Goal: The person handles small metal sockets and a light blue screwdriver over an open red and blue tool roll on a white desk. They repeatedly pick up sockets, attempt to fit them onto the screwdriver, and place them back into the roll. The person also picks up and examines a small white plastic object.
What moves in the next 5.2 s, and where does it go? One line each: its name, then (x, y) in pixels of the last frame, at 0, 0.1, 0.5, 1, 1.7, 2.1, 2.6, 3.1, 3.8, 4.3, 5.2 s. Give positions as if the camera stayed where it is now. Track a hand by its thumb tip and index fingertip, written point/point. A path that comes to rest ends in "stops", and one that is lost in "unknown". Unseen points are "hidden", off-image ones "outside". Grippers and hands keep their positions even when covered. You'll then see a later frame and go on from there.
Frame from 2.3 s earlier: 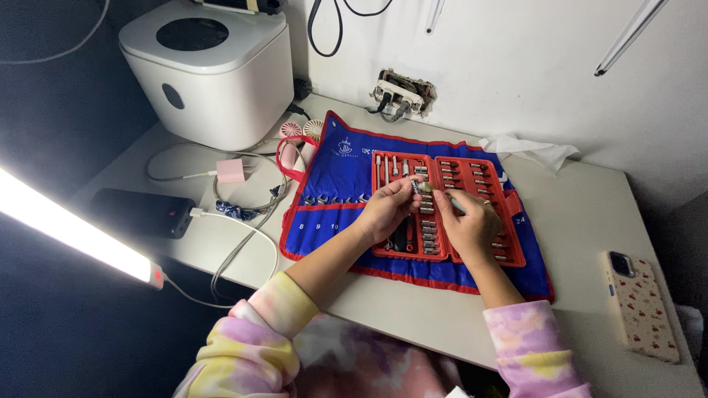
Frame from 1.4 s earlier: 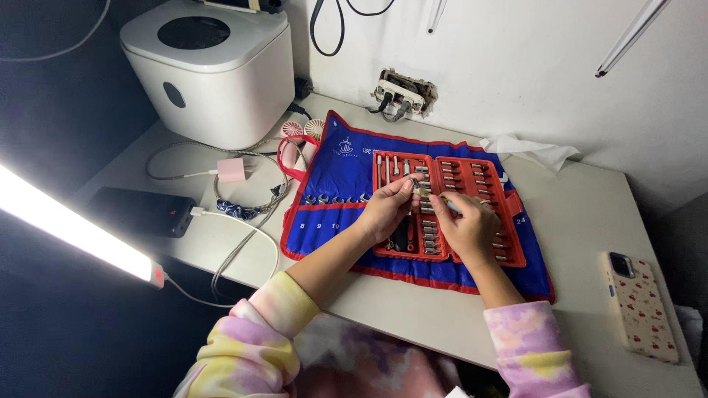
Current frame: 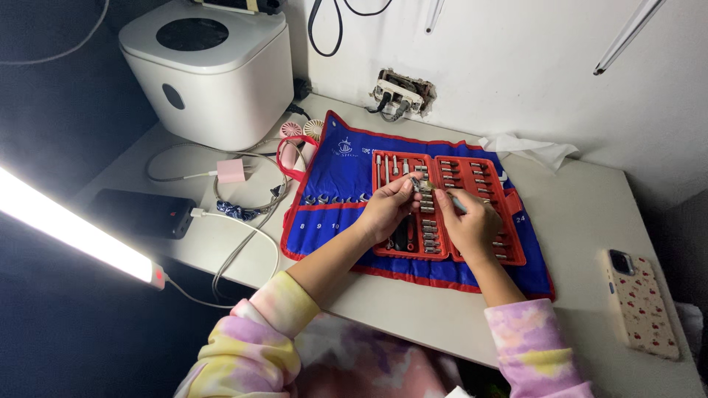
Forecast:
small brush with light blue handle: (455, 202) (455, 202) (454, 201) (452, 202) (449, 203) (456, 200) (450, 203) (453, 201) (455, 201) (460, 200) (484, 185)
left hand: (409, 182)/(423, 176) (409, 182)/(423, 175) (408, 182)/(423, 175) (410, 184)/(426, 177) (410, 184)/(424, 175) (416, 189)/(428, 177) (411, 185)/(422, 172) (417, 192)/(424, 172) (418, 192)/(426, 172) (419, 194)/(425, 175) (415, 186)/(413, 180)
right hand: (438, 192)/(446, 194) (437, 192)/(446, 194) (437, 193)/(445, 193) (434, 194)/(443, 195) (431, 198)/(441, 197) (439, 191)/(448, 192) (433, 196)/(443, 195) (435, 194)/(445, 194) (436, 194)/(446, 195) (443, 192)/(451, 192) (476, 189)/(492, 166)

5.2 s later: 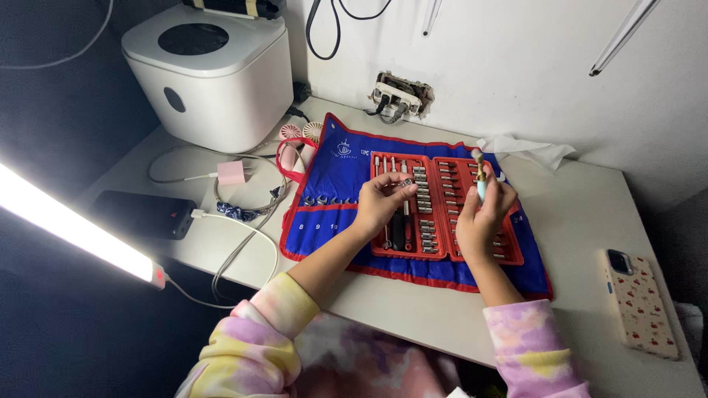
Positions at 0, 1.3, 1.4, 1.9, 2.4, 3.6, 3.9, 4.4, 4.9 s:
small brush with light blue handle: (481, 186) (475, 186) (471, 186) (458, 199) (460, 191) stops
small chrome socket: (406, 182) (408, 176) (411, 178) (417, 192) stops
left hand: (413, 187)/(411, 182) (409, 183)/(416, 175) (411, 185)/(418, 176) (420, 199)/(420, 188) stops
right hand: (473, 190)/(489, 167) (495, 182)/(480, 178) (491, 187)/(475, 185) (442, 196)/(448, 186) (444, 192)/(451, 189) (448, 193)/(457, 188) (450, 194)/(458, 191) (448, 193)/(450, 190) (449, 192)/(447, 188)

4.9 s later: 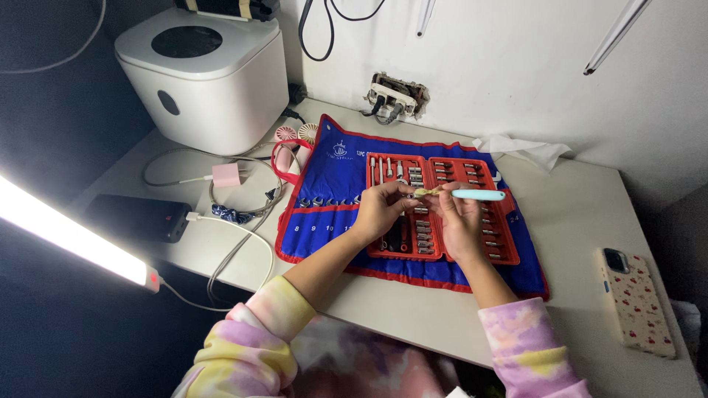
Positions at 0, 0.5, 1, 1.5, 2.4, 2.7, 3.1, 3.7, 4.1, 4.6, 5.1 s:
small brush with light blue handle: (459, 193) (454, 198) (453, 200) (448, 204) (450, 202) (448, 204) (451, 202) (450, 202) (452, 202) (454, 202) (458, 202)
small chrome socket: (413, 197) (411, 193) (410, 192) (408, 191) (407, 189) (407, 188) (407, 189) (407, 188) (407, 187) (404, 185) (414, 189)
left hand: (414, 201)/(415, 193) (413, 199)/(414, 190) (411, 197)/(414, 188) (410, 195)/(417, 188) (410, 196)/(417, 187) (408, 194)/(415, 187) (409, 195)/(417, 187) (409, 194)/(418, 186) (408, 194)/(418, 185) (408, 191)/(414, 178) (406, 188)/(411, 185)

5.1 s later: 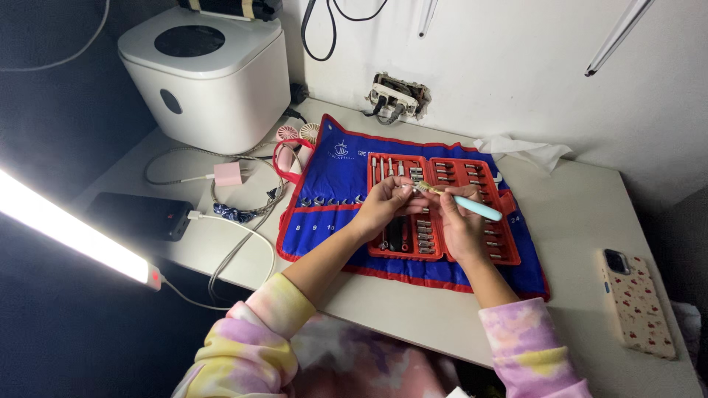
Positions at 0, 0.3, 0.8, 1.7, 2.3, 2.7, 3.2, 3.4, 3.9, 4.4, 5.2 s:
small brush with light blue handle: (459, 201) (460, 203) (459, 204) (477, 202) (462, 204) (457, 204) (456, 206) (450, 207) (464, 204) (459, 206) (454, 212)
small chrome socket: (415, 188) (416, 189) (415, 188) (418, 191) (415, 191) (415, 192) (420, 199) (420, 199) (431, 201) (421, 197) (425, 213)
left hand: (407, 187)/(413, 184) (407, 184)/(410, 188) (406, 186)/(411, 189) (407, 189)/(415, 185) (404, 183)/(423, 192) (405, 185)/(423, 195) (408, 190)/(421, 189) (411, 191)/(422, 182) (421, 201)/(432, 201) (421, 203)/(425, 196) (412, 216)/(416, 208)
right hand: (446, 196)/(450, 191) (446, 196)/(450, 192) (446, 199)/(451, 194) (469, 189)/(460, 185) (437, 198)/(445, 193) (429, 202)/(439, 196) (430, 201)/(437, 197) (423, 208)/(435, 200) (437, 205)/(449, 201) (430, 207)/(445, 205) (432, 219)/(447, 214)

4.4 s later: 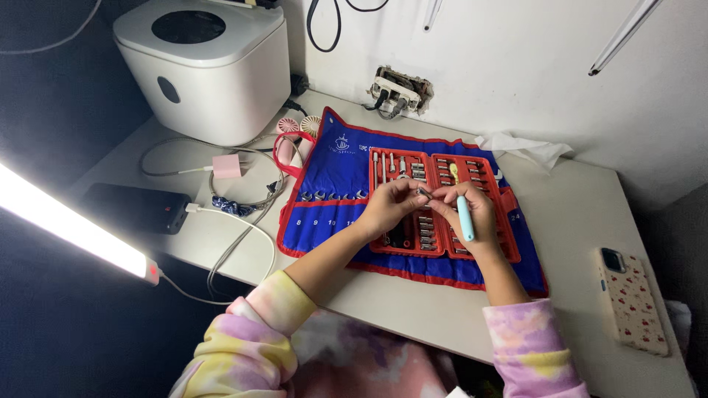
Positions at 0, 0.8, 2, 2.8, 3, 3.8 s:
small brush with light blue handle: (462, 203) (457, 209) (443, 218) (464, 200) stops
small chrome socket: (424, 193) (427, 209) (424, 208) (426, 208) (426, 208) hidden
left hand: (423, 199)/(427, 192) (415, 213)/(419, 204) (415, 219)/(413, 216) (413, 208)/(416, 203) (414, 208)/(416, 204) (414, 198)/(420, 195)
right hand: (433, 203)/(448, 202) (434, 215)/(450, 211) (441, 215)/(437, 220) (448, 195)/(451, 193) (447, 194)/(451, 192) (442, 193)/(448, 191)

